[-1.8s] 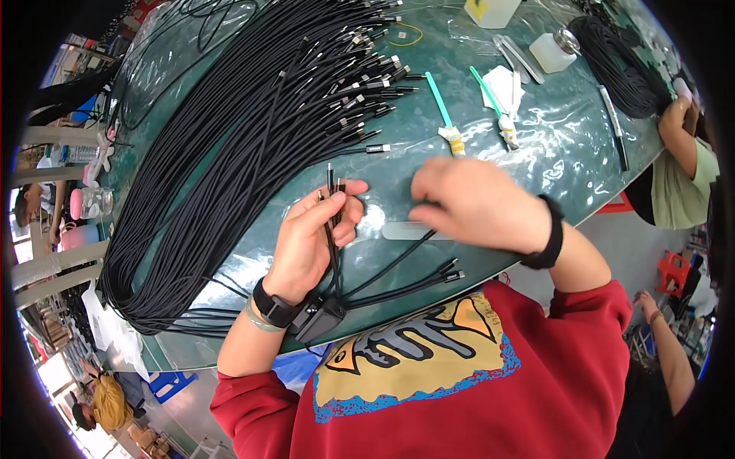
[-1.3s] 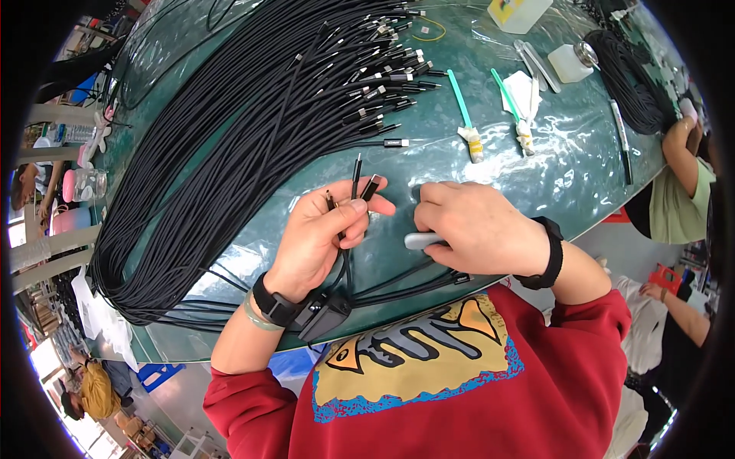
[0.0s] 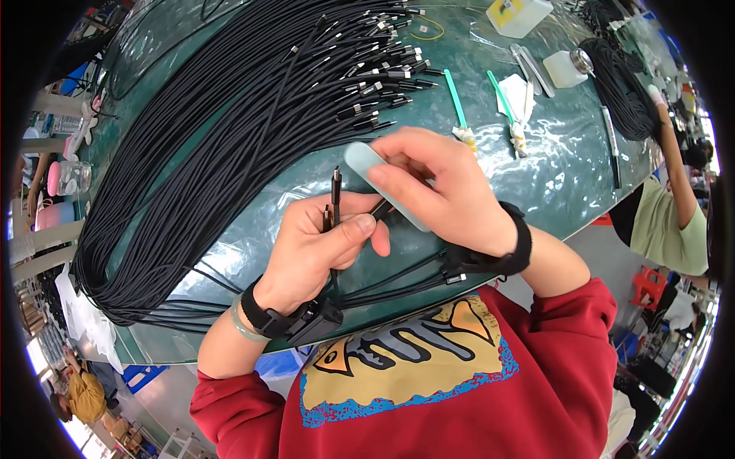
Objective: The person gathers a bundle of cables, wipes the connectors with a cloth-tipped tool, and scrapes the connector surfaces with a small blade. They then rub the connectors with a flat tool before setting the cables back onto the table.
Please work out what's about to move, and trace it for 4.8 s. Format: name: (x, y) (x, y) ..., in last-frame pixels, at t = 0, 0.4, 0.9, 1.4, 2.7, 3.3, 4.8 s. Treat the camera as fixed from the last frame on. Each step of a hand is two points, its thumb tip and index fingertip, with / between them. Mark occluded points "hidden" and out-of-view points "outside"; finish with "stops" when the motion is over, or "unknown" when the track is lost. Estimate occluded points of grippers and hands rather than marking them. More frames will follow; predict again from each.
flat pale blue file: (388, 187) (409, 176) (366, 176) (367, 147) (425, 174) (402, 154) (349, 142)
small bunch of black cables: (334, 258) (333, 258) (328, 248) (331, 253) (321, 263) (330, 260) (344, 280)
left hand: (365, 219)/(384, 202) (357, 208)/(377, 202) (369, 220)/(373, 215) (369, 227)/(365, 213) (320, 189)/(349, 177) (330, 178)/(365, 184) (370, 219)/(393, 229)
right hand: (378, 174)/(374, 158) (401, 157)/(392, 141) (356, 165)/(352, 145) (349, 127)/(349, 116) (386, 150)/(382, 142) (383, 143)/(372, 133) (335, 127)/(332, 115)

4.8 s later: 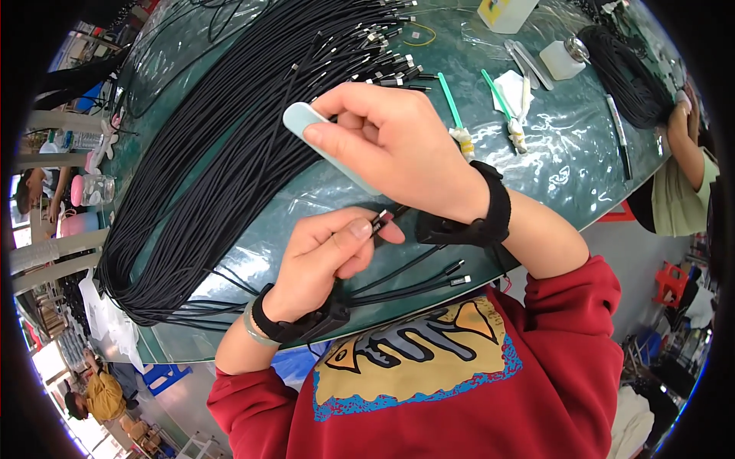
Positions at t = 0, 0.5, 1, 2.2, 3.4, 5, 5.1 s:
flat pale blue file: (333, 150) (393, 203) (365, 169) (361, 187) (411, 187) (429, 189) (428, 189)
small bunch of black cables: (341, 275) (320, 260) (325, 263) (329, 264) (339, 284) stops
left hand: (362, 218)/(388, 228) (352, 214)/(361, 204) (361, 222)/(370, 211) (355, 214)/(372, 214) (353, 219)/(373, 198) (364, 225)/(376, 215) (361, 223)/(375, 213)
right hand: (325, 137)/(323, 127) (386, 192)/(376, 172) (349, 152)/(342, 134) (354, 183)/(351, 159) (398, 178)/(389, 165) (423, 178)/(411, 162) (421, 179)/(410, 163)

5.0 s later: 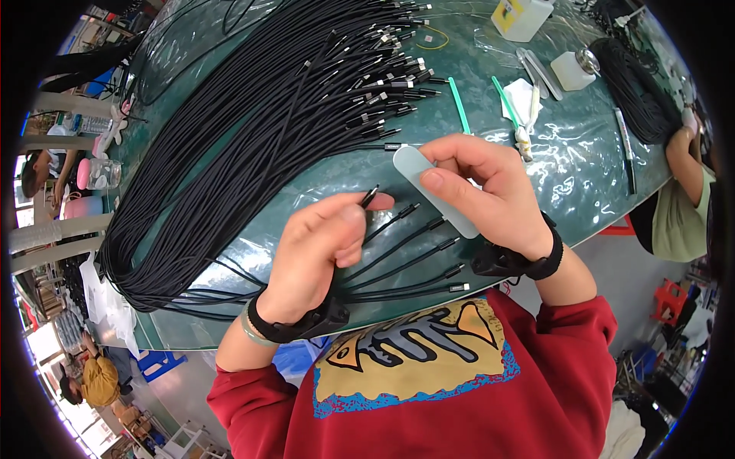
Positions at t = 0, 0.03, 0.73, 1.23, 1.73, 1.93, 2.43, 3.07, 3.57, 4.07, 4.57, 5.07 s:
flat pale blue file: (435, 192) (434, 191) (380, 201) (361, 185) (362, 167) (400, 161) (363, 193) (410, 206) (408, 206) (421, 206) (457, 183) (487, 165)
small bunch of black cables: (341, 281) (341, 281) (345, 286) (344, 287) (350, 286) (342, 283) (342, 284) (342, 286) (340, 285) (339, 285) (344, 285) (359, 279)
left hand: (370, 223)/(382, 215) (367, 220)/(380, 212) (371, 235)/(377, 212) (375, 242)/(377, 219) (380, 245)/(383, 225) (366, 228)/(378, 221) (358, 222)/(381, 230) (346, 208)/(377, 235) (340, 206)/(367, 241) (337, 203)/(363, 240) (364, 213)/(386, 231) (365, 304)/(356, 249)
right hand: (430, 181)/(420, 163) (428, 181)/(418, 164) (378, 194)/(370, 175) (352, 165)/(354, 153) (354, 143)/(359, 143) (382, 140)/(378, 140) (368, 201)/(361, 173) (410, 217)/(404, 189) (407, 220)/(400, 193) (425, 217)/(419, 198) (451, 183)/(447, 162) (477, 155)/(472, 134)

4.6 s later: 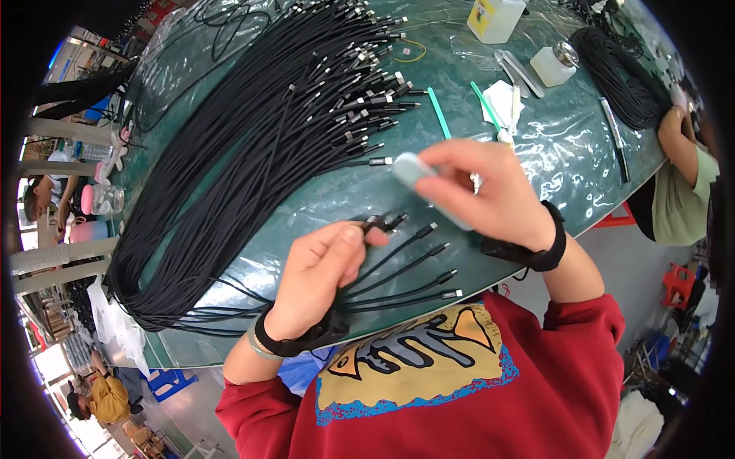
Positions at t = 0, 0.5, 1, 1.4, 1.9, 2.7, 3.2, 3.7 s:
flat pale blue file: (434, 192) (461, 171) (459, 173) (448, 159) (440, 176) hidden hidden hidden
small bunch of black cables: (345, 298) (359, 291) (322, 286) stops
left hand: (348, 227)/(372, 243) (360, 314)/(346, 262) (260, 301)/(239, 271) (264, 198)/(247, 179) (263, 188)/(253, 175) (172, 200)/(181, 185) (157, 250)/(163, 242) (169, 191)/(170, 181)
right hand: (428, 192)/(422, 172) (450, 162)/(443, 142) (449, 157)/(440, 144) (440, 142)/(433, 134) (449, 185)/(445, 164) (324, 206)/(302, 178) (322, 193)/(298, 161) (321, 184)/(300, 151)

